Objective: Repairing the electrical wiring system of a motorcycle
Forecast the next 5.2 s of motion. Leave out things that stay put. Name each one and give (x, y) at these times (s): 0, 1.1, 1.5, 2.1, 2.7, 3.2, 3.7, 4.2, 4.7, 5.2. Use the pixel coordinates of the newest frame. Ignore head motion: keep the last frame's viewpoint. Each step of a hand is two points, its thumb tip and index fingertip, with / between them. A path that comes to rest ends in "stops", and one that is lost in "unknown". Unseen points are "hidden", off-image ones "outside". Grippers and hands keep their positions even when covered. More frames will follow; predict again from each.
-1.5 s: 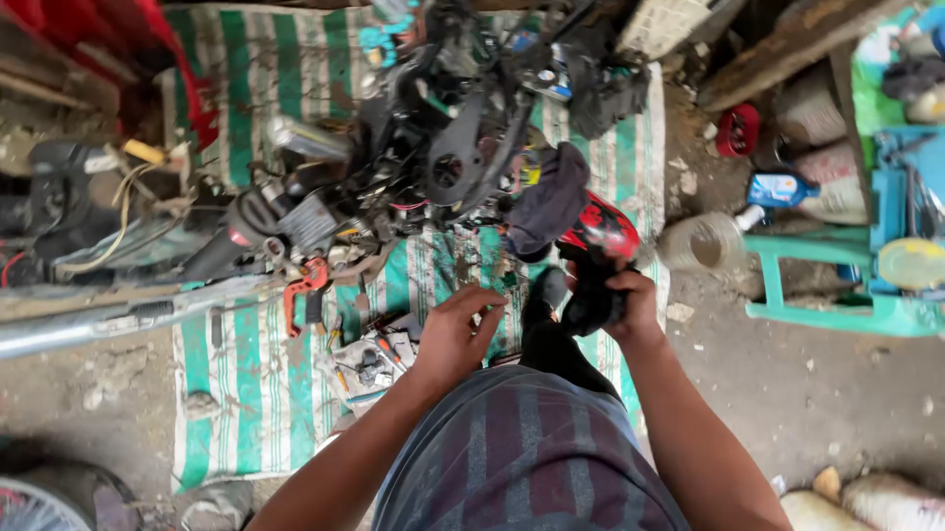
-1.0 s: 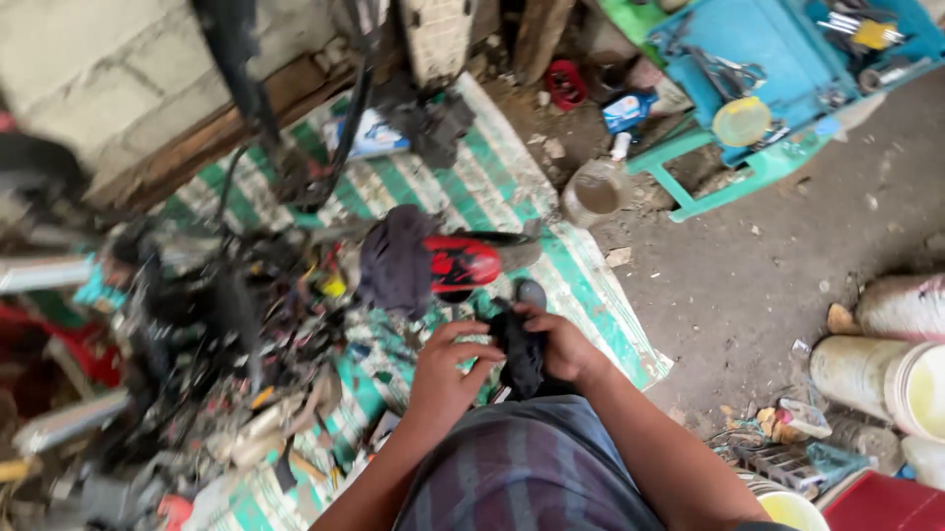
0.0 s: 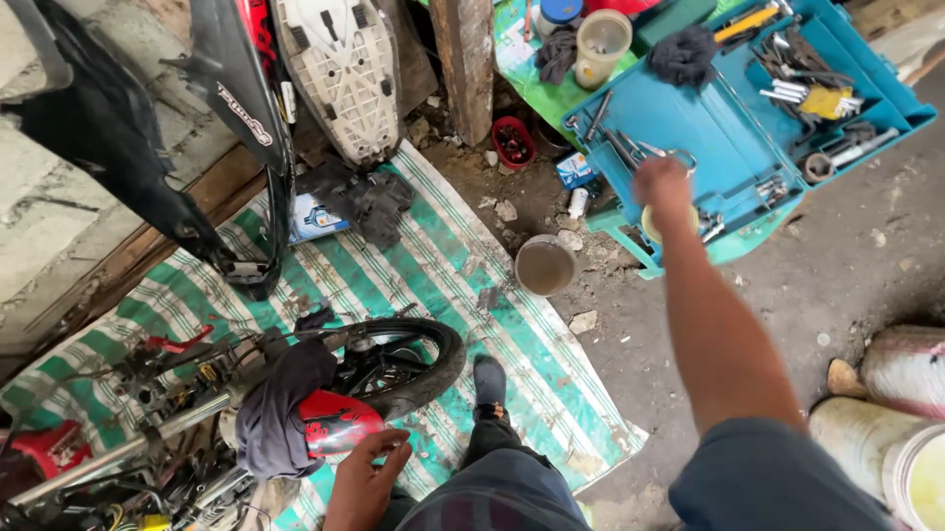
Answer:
bundle of coloured motorcycle wires: (140, 516) (140, 516) outside (169, 529) outside (147, 527) (160, 512) (158, 500) (159, 516) (162, 521)
left hand: (406, 448)/(408, 438) outside outside outside outside outside outside outside outside outside
right hand: (646, 169)/(642, 170) (383, 450)/(386, 437) outside (208, 523)/(208, 529) outside (183, 509)/(188, 516) (187, 488)/(193, 492) (186, 499)/(190, 506) (188, 471)/(193, 478) (204, 502)/(211, 505)

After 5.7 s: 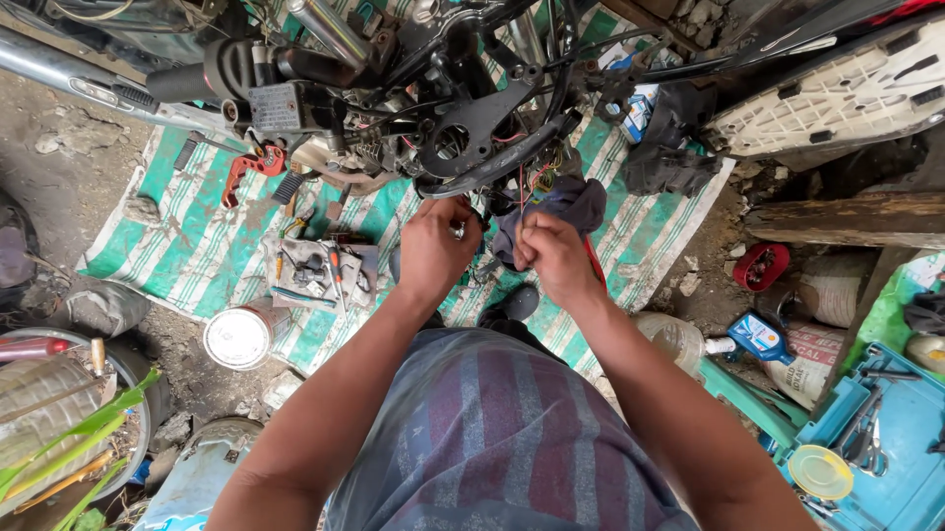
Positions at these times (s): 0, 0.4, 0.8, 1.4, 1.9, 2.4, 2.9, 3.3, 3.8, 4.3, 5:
bundle of coloured motorcycle wires: (509, 192) (512, 193) (508, 196) (510, 201) (523, 189) (515, 187) (518, 190) (509, 185) (508, 176) (529, 173) (537, 169)
left hand: (471, 220)/(468, 222) (483, 230)/(479, 222) (449, 229)/(452, 217) (469, 238)/(492, 241) (510, 229)/(521, 232) (477, 219)/(490, 210) (492, 218)/(500, 219) (482, 210)/(501, 209) (501, 196)/(517, 198) (503, 199)/(515, 202) (520, 172)/(536, 168)
right hand: (521, 233)/(525, 244) (550, 232)/(553, 238) (537, 240)/(540, 247) (541, 237)/(541, 247) (542, 239)/(541, 246) (543, 234)/(538, 240) (539, 240)/(534, 223) (553, 210)/(548, 198) (517, 172)/(515, 166) (560, 175)/(547, 157) (558, 180)/(545, 159)

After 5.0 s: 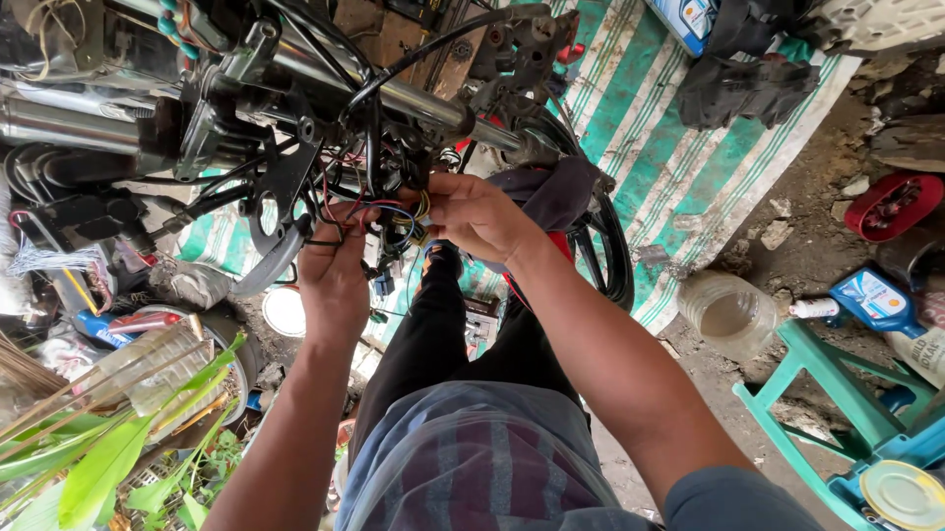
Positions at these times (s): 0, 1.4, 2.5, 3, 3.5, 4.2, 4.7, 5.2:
bundle of coloured motorcycle wires: (388, 211) (389, 215) (400, 211) (391, 212) (405, 208) (411, 221) (382, 215) (380, 216)
left hand: (359, 223)/(374, 218) (407, 248)/(380, 219) (391, 215)/(366, 195) (381, 214)/(366, 188) (415, 218)/(393, 177) (406, 229)/(376, 168) (374, 205)/(344, 159) (373, 204)/(340, 155)
right hand: (428, 216)/(408, 191) (394, 208)/(415, 111) (425, 206)/(427, 176) (429, 203)/(436, 181) (430, 190)/(432, 169) (452, 226)/(442, 199) (405, 210)/(405, 193) (397, 212)/(392, 200)

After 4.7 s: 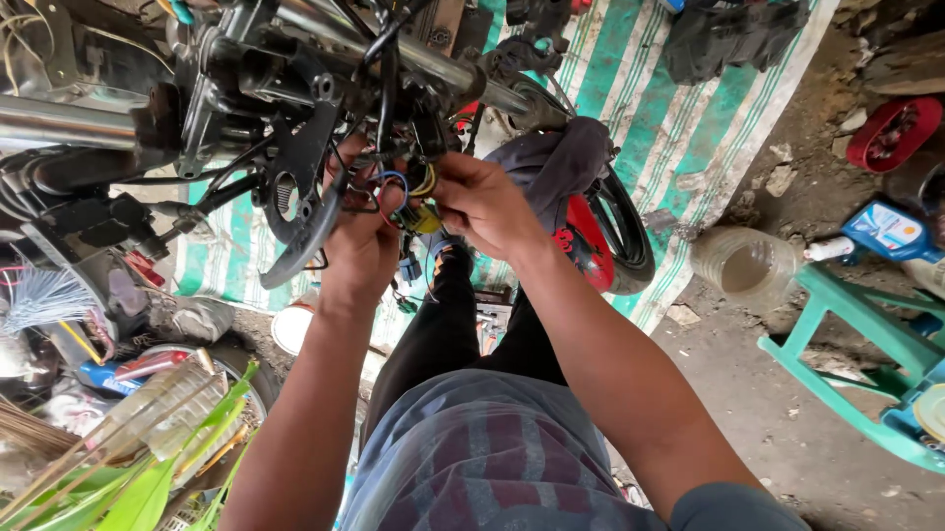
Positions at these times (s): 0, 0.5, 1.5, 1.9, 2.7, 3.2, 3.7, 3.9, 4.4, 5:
bundle of coloured motorcycle wires: (406, 195) (406, 194) (415, 188) (422, 184) (420, 192) (428, 190) (434, 191) (437, 189) (427, 191) (441, 188)
left hand: (398, 184)/(359, 139) (397, 182)/(355, 134) (410, 198)/(379, 154) (415, 199)/(398, 161) (389, 196)/(381, 166) (407, 216)/(401, 188) (392, 232)/(399, 215) (369, 241)/(386, 230) (308, 255)/(308, 239) (395, 273)/(392, 224)
right hand: (429, 187)/(427, 168) (424, 187)/(417, 175) (439, 172)/(439, 169) (444, 164)/(443, 152) (436, 176)/(446, 174) (439, 165)/(459, 169) (450, 161)/(468, 158) (458, 158)/(473, 151) (466, 144)/(481, 144) (490, 137)/(499, 136)

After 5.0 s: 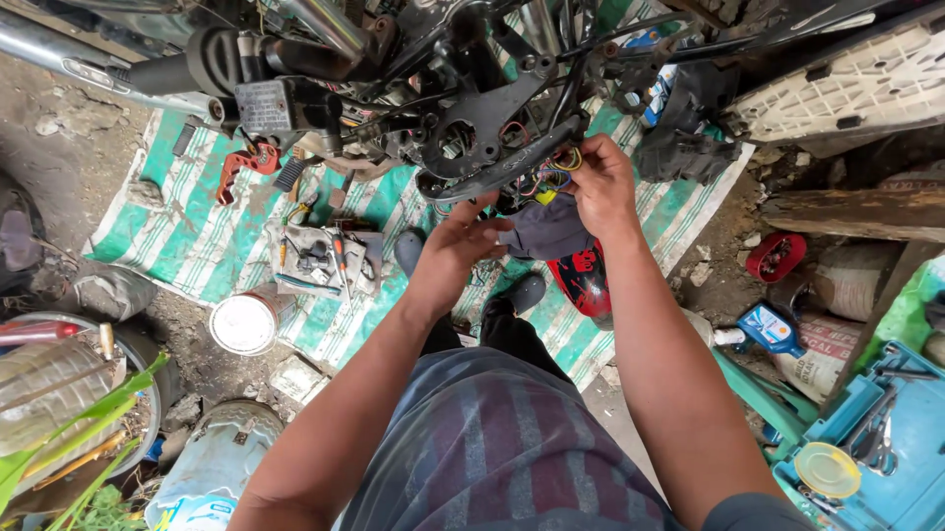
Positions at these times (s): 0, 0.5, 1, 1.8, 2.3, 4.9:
left hand: (494, 234)/(496, 195) (451, 229)/(453, 204) (460, 235)/(456, 218) (493, 219)/(489, 212) (490, 226)/(484, 226) unknown
right hand: (568, 155)/(574, 157) (567, 154)/(576, 154) (567, 154)/(574, 153) (564, 155)/(573, 156) (561, 155)/(570, 156) (628, 476)/(616, 486)

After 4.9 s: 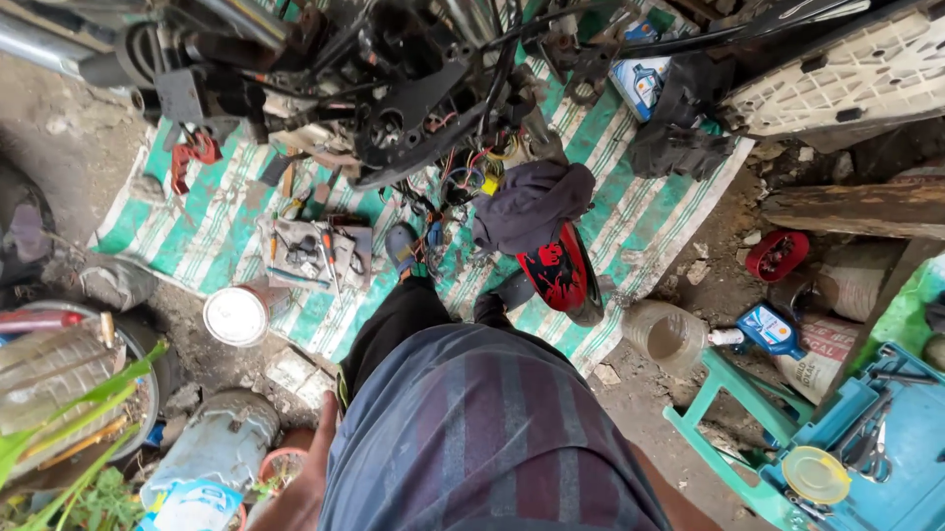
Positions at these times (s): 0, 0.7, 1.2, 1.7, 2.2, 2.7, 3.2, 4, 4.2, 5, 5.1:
right hand: (586, 472)/(575, 482) (460, 277)/(450, 254) (447, 290)/(443, 292) (459, 305)/(451, 300) (474, 296)/(468, 294) (534, 283)/(526, 278) (526, 312)/(517, 304) (614, 399)/(604, 382) (677, 407)/(667, 396) (591, 354)/(593, 348) (616, 349)/(611, 341)

